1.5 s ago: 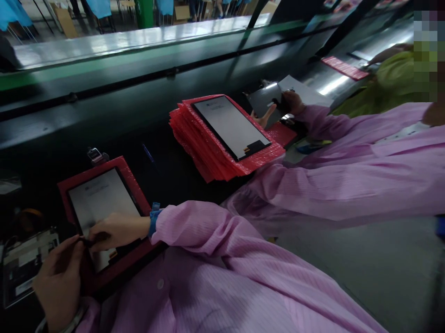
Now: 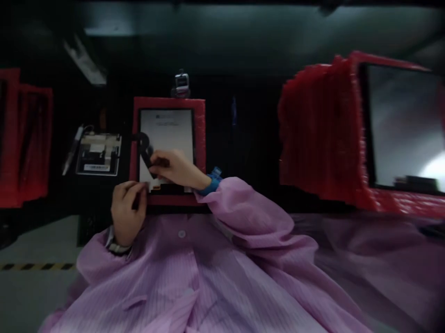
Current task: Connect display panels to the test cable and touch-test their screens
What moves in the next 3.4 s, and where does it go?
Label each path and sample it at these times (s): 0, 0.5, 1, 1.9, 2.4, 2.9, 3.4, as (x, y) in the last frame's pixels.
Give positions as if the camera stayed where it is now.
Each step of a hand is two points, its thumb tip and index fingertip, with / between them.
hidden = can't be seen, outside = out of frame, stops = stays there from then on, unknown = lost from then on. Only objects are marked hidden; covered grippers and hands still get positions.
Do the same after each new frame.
black flat flex test cable: (145, 150) (148, 153) (144, 154) (133, 179) (141, 200) (137, 190) (143, 165)
left hand: (143, 189)/(146, 184) (153, 199)/(154, 193) (153, 199)/(155, 191) (154, 204)/(156, 199) (161, 202)/(161, 193) (166, 200)/(164, 193) (168, 202)/(166, 193)
right hand: (150, 170)/(152, 168) (152, 174)/(157, 172) (153, 176)/(160, 172) (149, 186)/(155, 185) (149, 197)/(156, 189) (147, 198)/(154, 196) (155, 186)/(160, 181)

